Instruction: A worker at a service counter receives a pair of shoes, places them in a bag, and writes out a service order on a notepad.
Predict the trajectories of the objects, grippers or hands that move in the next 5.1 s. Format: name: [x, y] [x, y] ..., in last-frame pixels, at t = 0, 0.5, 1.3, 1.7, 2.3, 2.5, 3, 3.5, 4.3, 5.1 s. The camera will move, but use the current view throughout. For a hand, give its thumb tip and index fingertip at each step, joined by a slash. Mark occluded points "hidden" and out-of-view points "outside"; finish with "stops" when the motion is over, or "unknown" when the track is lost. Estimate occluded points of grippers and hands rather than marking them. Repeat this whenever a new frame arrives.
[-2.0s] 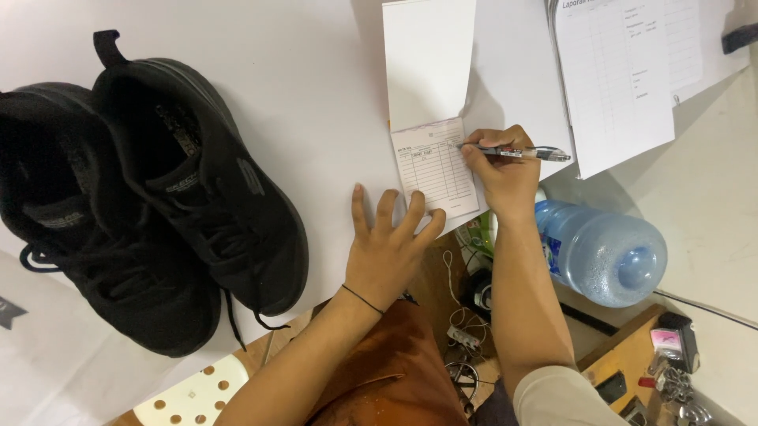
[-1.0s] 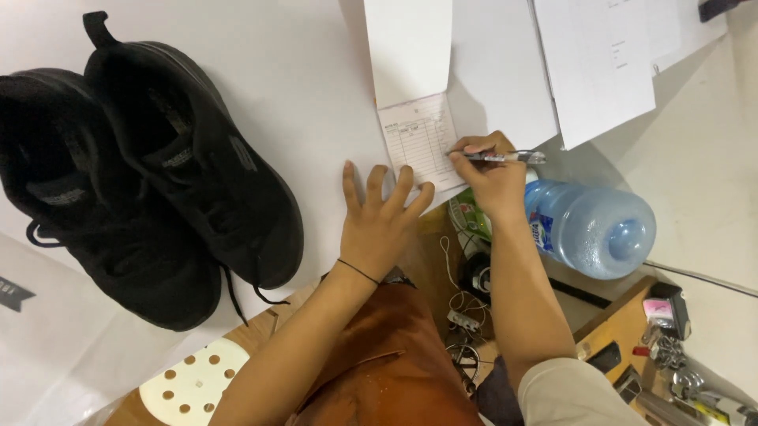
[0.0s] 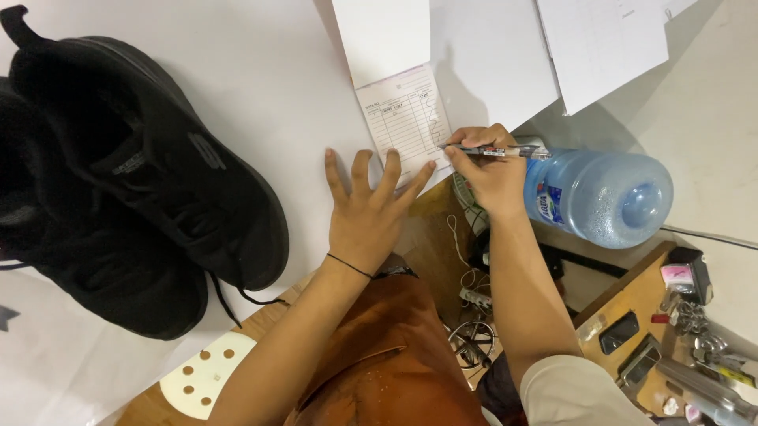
clear and black ballpoint pen: [495, 150] [500, 149] [500, 152] [490, 84] [466, 85] stops
right hand: [447, 149]/[469, 147] [448, 149]/[471, 149] [453, 146]/[475, 148] [437, 85]/[463, 78] [418, 91]/[439, 84] stops

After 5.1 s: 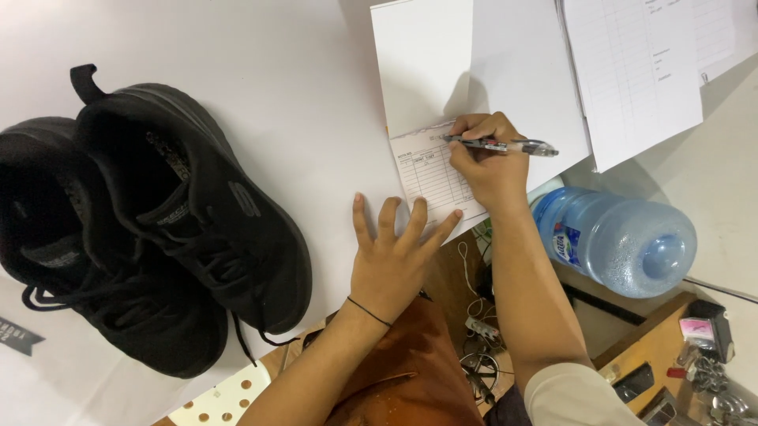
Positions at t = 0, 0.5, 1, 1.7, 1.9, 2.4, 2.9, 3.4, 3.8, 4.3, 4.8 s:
clear and black ballpoint pen: [502, 146] [478, 158] [484, 153] [549, 113] [535, 115] [515, 124] [515, 125] [518, 122] [530, 113] [555, 104] [538, 99]
small receipt notepad with white cover: [428, 135] [431, 134] [444, 118] [459, 117] [462, 107] [459, 105] [459, 105] [459, 105] [462, 103] [480, 93] [480, 98]
left hand: [424, 238]/[454, 211] [413, 241]/[456, 220] [454, 265]/[459, 217] [438, 136]/[464, 108] [454, 147]/[457, 117] [453, 143]/[449, 139] [452, 144]/[450, 137] [454, 145]/[451, 135] [455, 148]/[451, 134] [492, 234]/[510, 201] [480, 222]/[496, 203]
right hand: [453, 142]/[474, 141] [450, 166]/[452, 152] [477, 177]/[468, 160] [539, 110]/[499, 113] [476, 138]/[489, 126] [465, 147]/[473, 138] [465, 146]/[474, 139] [468, 143]/[477, 138] [474, 136]/[488, 128] [506, 103]/[521, 100] [476, 114]/[494, 101]

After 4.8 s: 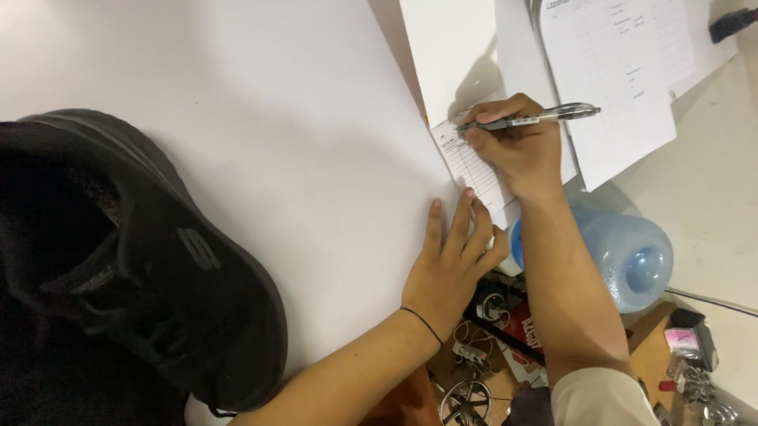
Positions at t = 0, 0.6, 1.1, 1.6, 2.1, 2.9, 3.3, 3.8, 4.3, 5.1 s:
clear and black ballpoint pen: [528, 118] [521, 129] [524, 127] [530, 125] [527, 125] [529, 127] [562, 104] [614, 97] [548, 95] [544, 107]
right hand: [463, 136]/[482, 123] [459, 140]/[476, 129] [460, 138]/[478, 131] [471, 134]/[489, 127] [465, 135]/[482, 127] [469, 132]/[484, 128] [503, 114]/[527, 107] [569, 94]/[591, 93] [488, 111]/[503, 103] [481, 119]/[502, 108]

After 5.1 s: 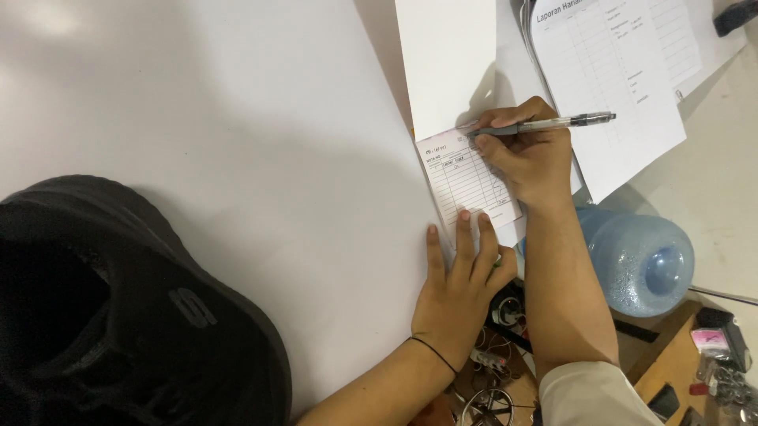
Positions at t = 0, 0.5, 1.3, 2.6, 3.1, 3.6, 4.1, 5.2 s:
clear and black ballpoint pen: [541, 125] [536, 127] [538, 129] [571, 100] [594, 175] [632, 53] [624, 62] [624, 62]
small receipt notepad with white cover: [456, 136] [456, 136] [456, 136] [456, 136] [456, 136] [456, 136] [464, 147] [468, 152]
red-handled rubber stamp: [737, 15] [737, 15] [737, 15] [737, 15] [737, 15] [737, 15] [737, 15] outside
left hand: [478, 268]/[500, 245] [480, 266]/[501, 244] [479, 267]/[499, 245] [512, 277]/[505, 243] [492, 267]/[501, 238] [509, 241]/[506, 246] [510, 201]/[505, 203] [504, 218]/[475, 137]
right hand: [477, 140]/[499, 129] [476, 141]/[495, 130] [477, 142]/[497, 132] [544, 111]/[604, 78] [570, 192]/[638, 130] [609, 98]/[619, 51] outside outside

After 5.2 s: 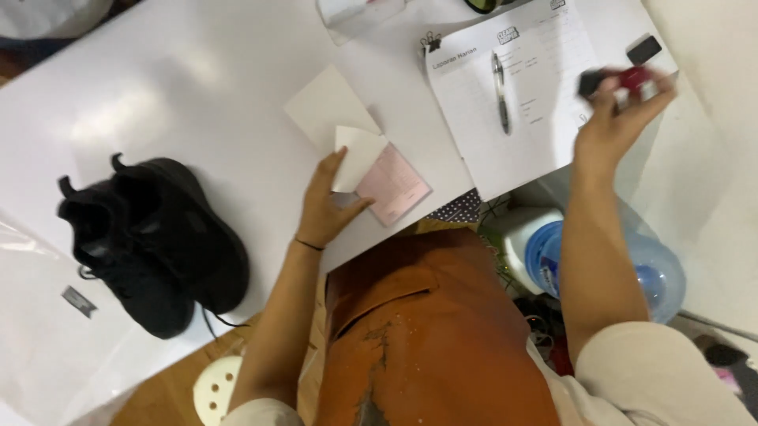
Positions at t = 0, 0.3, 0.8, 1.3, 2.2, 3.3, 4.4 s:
clear and black ballpoint pen: [501, 92] [501, 92] [501, 92] [501, 92] [501, 92] [501, 92] [482, 107]
red-handled rubber stamp: [616, 82] [425, 199] [393, 213] [398, 212] [389, 219] [667, 44] [638, 48]
left hand: [373, 200]/[344, 149] [375, 201]/[353, 150] [375, 205]/[355, 153] [368, 214]/[353, 154] [375, 194]/[351, 149] [344, 184]/[306, 145] [391, 223]/[388, 206]
right hand: [610, 81]/[646, 76] [425, 200]/[451, 192] [396, 214]/[399, 208] [384, 224]/[412, 198] [382, 218]/[401, 202] [628, 67]/[677, 34] [482, 108]/[497, 64]

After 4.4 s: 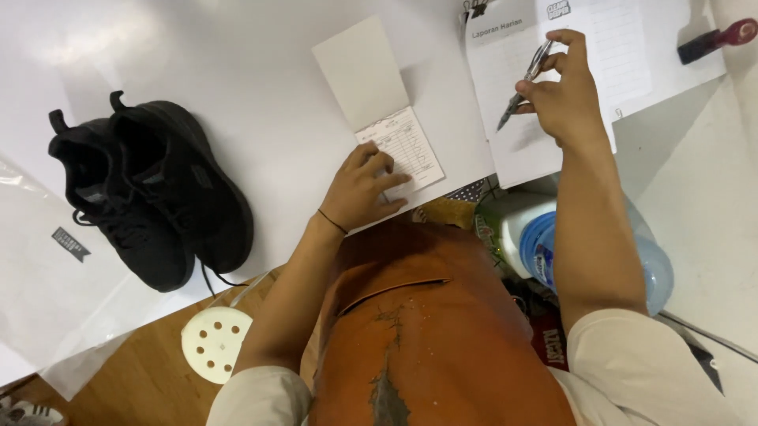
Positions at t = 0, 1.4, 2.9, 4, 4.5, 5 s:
small receipt notepad with white cover: [384, 122] [391, 164] [372, 202] hidden hidden hidden
white wooden drawer: hidden hidden [404, 258] [393, 270] stops
gray zip pouch: hidden hidden [304, 279] [319, 269] [305, 276] [303, 270]
left hand: [406, 197]/[407, 179] [381, 199]/[379, 190] [300, 251]/[300, 265] [317, 280]/[313, 252] [317, 314]/[322, 310] [310, 311]/[313, 295]

